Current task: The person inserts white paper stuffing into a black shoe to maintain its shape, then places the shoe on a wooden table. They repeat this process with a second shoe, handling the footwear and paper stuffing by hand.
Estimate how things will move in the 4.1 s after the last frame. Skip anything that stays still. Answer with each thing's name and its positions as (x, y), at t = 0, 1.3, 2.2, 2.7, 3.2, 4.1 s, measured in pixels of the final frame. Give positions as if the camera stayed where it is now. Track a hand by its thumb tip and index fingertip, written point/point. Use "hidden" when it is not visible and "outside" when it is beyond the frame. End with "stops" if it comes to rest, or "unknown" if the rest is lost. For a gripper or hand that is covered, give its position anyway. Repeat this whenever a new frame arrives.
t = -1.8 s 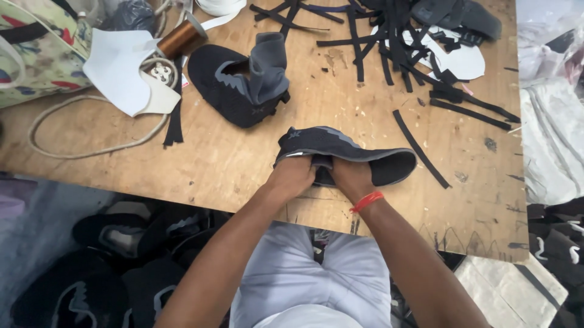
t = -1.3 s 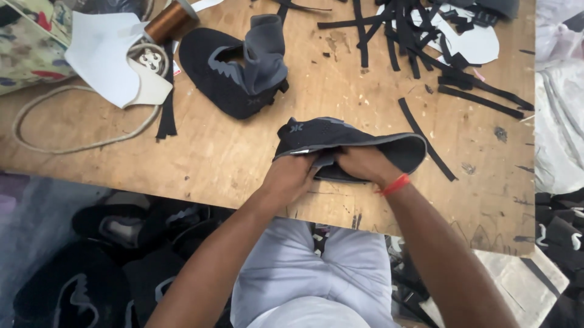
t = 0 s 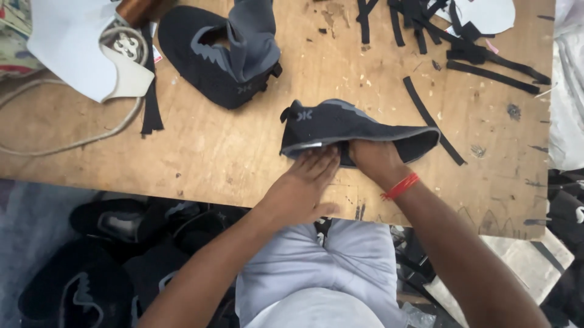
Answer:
black shoe upper with grey collar: (351, 130) (128, 322) (128, 322) (128, 322) (128, 322) hidden
black shoe upper with grey collar: (222, 53) (192, 54) (261, 150) (389, 203) (330, 108) (332, 108)
left hand: (340, 208)/(334, 154) (223, 258)/(222, 239) (286, 220)/(284, 195) (345, 297)/(356, 247) (353, 200)/(354, 170) (317, 148)/(322, 131)
right hand: (347, 144)/(340, 133) (185, 62)/(204, 43) (341, 183)/(353, 175) unknown

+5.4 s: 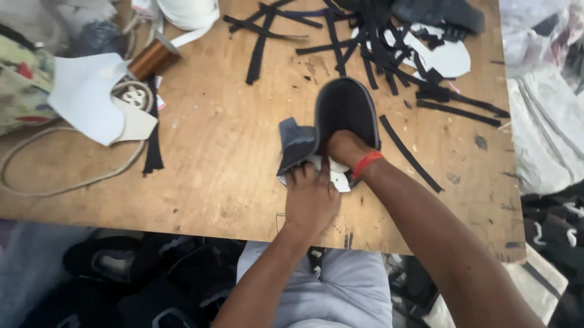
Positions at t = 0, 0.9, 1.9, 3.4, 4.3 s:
black shoe upper with grey collar: (330, 128) (329, 168) (316, 144) (330, 179) (334, 164)
left hand: (332, 185)/(322, 158) (337, 179)/(338, 160) (305, 175)/(307, 166) (326, 200)/(322, 179) (349, 252)/(350, 253)
right hand: (328, 150)/(329, 152) (332, 174)/(325, 160) (340, 201)/(322, 179) (334, 199)/(323, 173) (318, 191)/(311, 171)

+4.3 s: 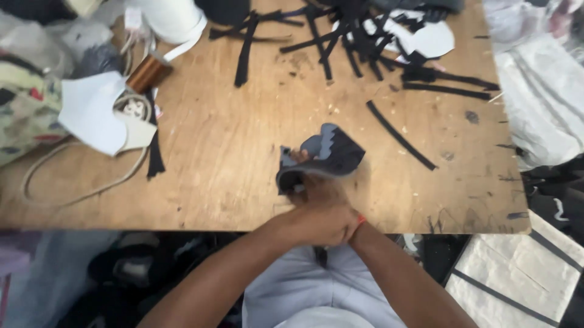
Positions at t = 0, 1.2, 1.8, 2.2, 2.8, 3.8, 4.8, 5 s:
black shoe upper with grey collar: (321, 159) (283, 179) (283, 168) (286, 162) (287, 174) (267, 184) (318, 164) (321, 162)
left hand: (339, 238)/(341, 240) (294, 179)/(298, 164) (298, 173)/(299, 161) (301, 161)/(303, 151) (288, 189)/(291, 165) (305, 209)/(307, 190) (297, 177)/(289, 159) (292, 171)/(292, 147)
right hand: (308, 185)/(301, 167) (306, 187)/(303, 179) (309, 188)/(308, 183) (311, 187)/(308, 178) (292, 213)/(294, 182) (293, 158)/(279, 143) (307, 168)/(301, 158) (302, 170)/(298, 152)

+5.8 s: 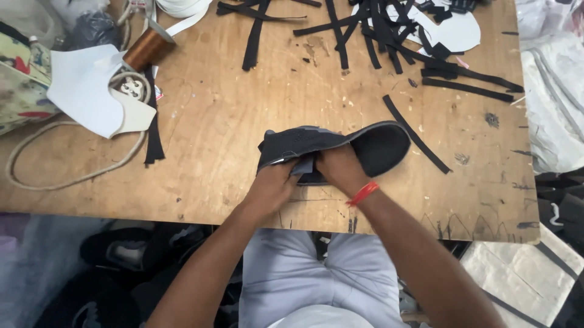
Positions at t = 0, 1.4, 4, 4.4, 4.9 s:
black shoe upper with grey collar: hidden hidden (325, 174) (353, 170) (387, 271)
black shoe upper with grey collar: hidden hidden (247, 105) (295, 62) (295, 62)
left hand: (297, 177)/(303, 157) (330, 217)/(318, 173) (275, 112)/(268, 124) (291, 159)/(277, 133) (346, 311)/(367, 266)
right hand: (318, 156)/(312, 141) (332, 172)/(318, 163) (353, 245)/(360, 222) (337, 187)/(355, 185) (473, 314)/(404, 285)

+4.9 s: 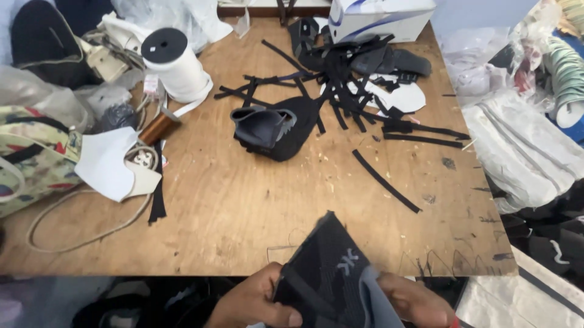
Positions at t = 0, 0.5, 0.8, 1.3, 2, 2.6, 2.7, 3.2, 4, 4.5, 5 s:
black shoe upper with grey collar: (330, 278) (320, 260) (292, 228) (296, 187) (309, 197) (300, 176) (315, 166) (311, 173) (325, 195) (295, 182) (294, 210)
left hand: (297, 317)/(319, 280) (316, 322)/(320, 287) (281, 267)/(288, 245) (291, 225)/(296, 197) (295, 231)/(297, 222) (313, 219)/(303, 197) (312, 218)/(301, 195) (313, 218)/(307, 200) (315, 228)/(308, 209) (287, 203)/(291, 193) (289, 240)/(296, 229)
right hand: (396, 302)/(345, 289) (389, 221)/(377, 224) (358, 257)/(350, 235) (310, 207)/(299, 198) (314, 210)/(317, 207) (305, 197)/(307, 197) (303, 186)/(308, 181) (315, 203)/(318, 202) (311, 212)/(313, 213) (319, 228)/(306, 213) (311, 226)/(308, 217)

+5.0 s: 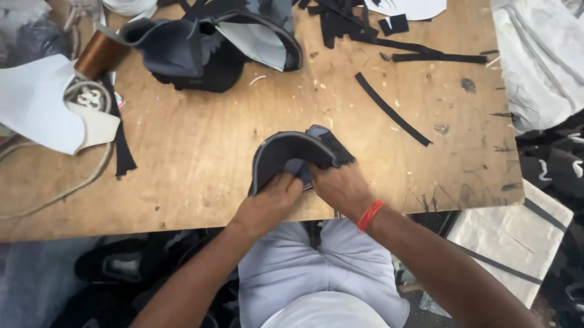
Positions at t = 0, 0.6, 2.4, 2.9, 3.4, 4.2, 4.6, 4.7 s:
black shoe upper with grey collar: (297, 157) (304, 141) (318, 130) (312, 129) (317, 129) (307, 140) (258, 136) (256, 139)
left hand: (292, 192)/(300, 179) (299, 158)/(301, 145) (302, 168)/(302, 166) (305, 166)/(302, 165) (306, 165)/(306, 164) (336, 188)/(333, 172) (269, 145)/(274, 136) (266, 153)/(271, 136)
right hand: (316, 175)/(313, 164) (325, 172)/(313, 152) unknown

